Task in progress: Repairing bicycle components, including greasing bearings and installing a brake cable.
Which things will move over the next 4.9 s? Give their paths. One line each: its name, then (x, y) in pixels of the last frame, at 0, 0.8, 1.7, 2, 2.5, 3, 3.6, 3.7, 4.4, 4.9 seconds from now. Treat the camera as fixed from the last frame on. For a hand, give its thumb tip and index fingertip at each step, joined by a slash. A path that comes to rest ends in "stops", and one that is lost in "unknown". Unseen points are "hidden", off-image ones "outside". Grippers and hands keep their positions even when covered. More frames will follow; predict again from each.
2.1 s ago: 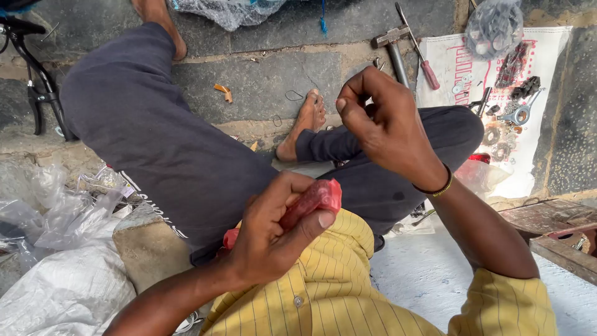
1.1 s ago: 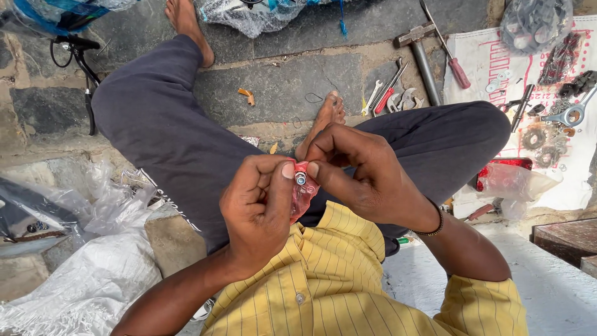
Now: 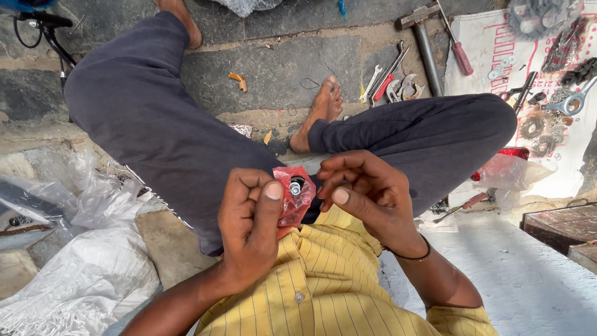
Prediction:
kickstand in red plastic sleeve: (292, 198) (286, 206) (290, 215) (295, 206) (280, 214) (298, 215) (295, 221) (296, 228) (295, 214) (290, 213)
small silver nut: (295, 189) (282, 194) (303, 207) (306, 198) (284, 199) (316, 207) (318, 217) (318, 224) (315, 204) (319, 200)
small silver nut: hidden hidden (315, 216) (315, 208) (295, 210) hidden hidden hidden (321, 194) hidden
left hand: (271, 187)/(273, 189) (270, 177)/(279, 191) (283, 220)/(276, 189) (286, 208)/(284, 182) (258, 195)/(261, 201) (296, 212)/(298, 195) (304, 232)/(304, 224) (322, 246)/(306, 229) (285, 213)/(295, 207) (302, 212)/(284, 220)
right hand: (339, 187)/(332, 166) (305, 207)/(311, 200) (288, 199)/(293, 205) (341, 194)/(329, 179) (310, 203)/(299, 184) (327, 195)/(306, 188) (326, 209)/(321, 199) (334, 199)/(335, 195) (344, 201)/(333, 180) (318, 198)/(321, 185)

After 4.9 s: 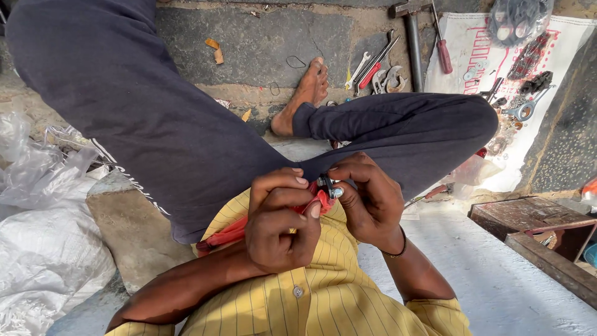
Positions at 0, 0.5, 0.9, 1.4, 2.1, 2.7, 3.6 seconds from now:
kickstand in red plastic sleeve: (303, 205) (244, 221) (296, 190) (249, 206) (263, 184) (158, 89) outside
small silver nut: (336, 192) (333, 175) (330, 165) (321, 154) hidden hidden outside
left hand: (320, 205)/(303, 213) (322, 201)/(318, 196) (327, 196)/(306, 179) (309, 199)/(309, 193) (330, 197)/(340, 143) (309, 119)/(322, 86) outside
right hand: (330, 190)/(335, 177) (332, 171)/(334, 161) (330, 161)/(331, 151) (322, 155)/(319, 146) (312, 125)/(303, 116) (369, 110)/(346, 103) (431, 21)/outside

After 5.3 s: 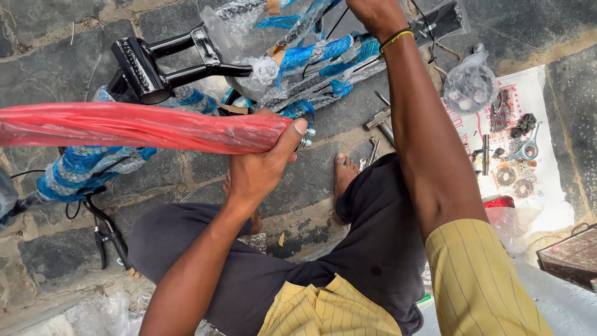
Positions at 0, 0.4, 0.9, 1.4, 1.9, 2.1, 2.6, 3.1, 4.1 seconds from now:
kickstand in red plastic sleeve: (149, 128) (146, 137) (201, 130) (231, 123) (224, 126) (222, 129) (216, 132) (215, 148) outside
small silver nut: (307, 142) (305, 145) hidden hidden hidden (318, 153) (314, 160) (310, 167) hidden
small silver nut: (311, 133) (308, 135) hidden hidden hidden hidden hidden (317, 164) hidden
left hand: (300, 124)/(291, 137) (290, 128)/(284, 138) (327, 152)/(311, 158) (330, 149)/(313, 155) (328, 150)/(312, 155) (328, 149)/(309, 156) (328, 150)/(308, 156) (324, 150)/(307, 153) outside
right hand: outside/(363, 4) outside/(351, 1) (327, 151)/(312, 157) (320, 148)/(307, 149) (320, 146)/(307, 144) (317, 152)/(309, 144) (317, 148)/(306, 145) (315, 152)/(301, 153) (408, 18)/(397, 5)

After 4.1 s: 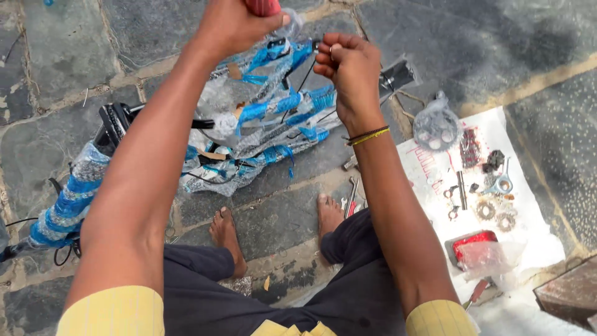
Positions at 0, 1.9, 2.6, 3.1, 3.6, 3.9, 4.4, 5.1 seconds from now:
kickstand in red plastic sleeve: (263, 7) hidden hidden (259, 44) (272, 45) (273, 47) (272, 46) (266, 46)
small silver nut: hidden hidden hidden hidden (290, 80) (298, 55) (283, 58) hidden
right hand: (332, 42)/(324, 36) (375, 84)/(371, 90) (360, 74)/(354, 73) (281, 51)/(283, 44) (283, 59)/(280, 51) (303, 50)/(298, 45) (288, 57)/(284, 50) (285, 59)/(285, 44)

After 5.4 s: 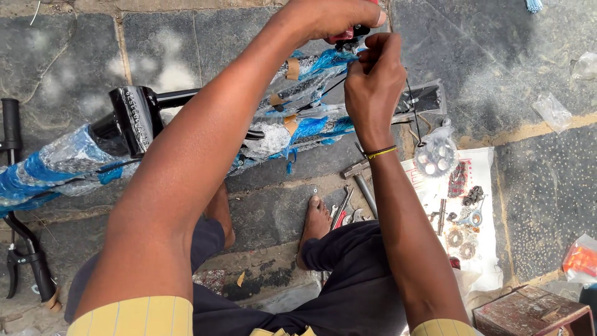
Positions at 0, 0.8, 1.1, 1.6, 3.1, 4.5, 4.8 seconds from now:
kickstand in red plastic sleeve: (345, 33) (356, 16) (352, 13) (353, 17) (345, 29) hidden hidden
left hand: (375, 23)/(357, 30) (377, 23)/(362, 21) (379, 17)/(363, 10) (378, 20)/(362, 18) (375, 17)/(349, 31) unknown
right hand: (360, 57)/(372, 43) (358, 54)/(367, 46) (357, 55)/(362, 51) (357, 53)/(357, 56) (365, 67)/(359, 52) (359, 185)/(366, 183) (340, 137)/(344, 132)

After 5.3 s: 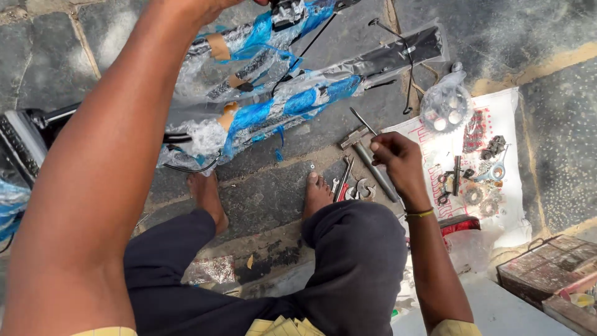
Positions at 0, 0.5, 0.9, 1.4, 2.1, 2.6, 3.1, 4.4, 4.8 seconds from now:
right hand: (370, 142)/(371, 141) (276, 22)/(282, 15) (276, 10)/(287, 9) (273, 4)/(286, 10) (275, 6)/(285, 10) (277, 3)/(289, 20) outside/(288, 18) outside outside

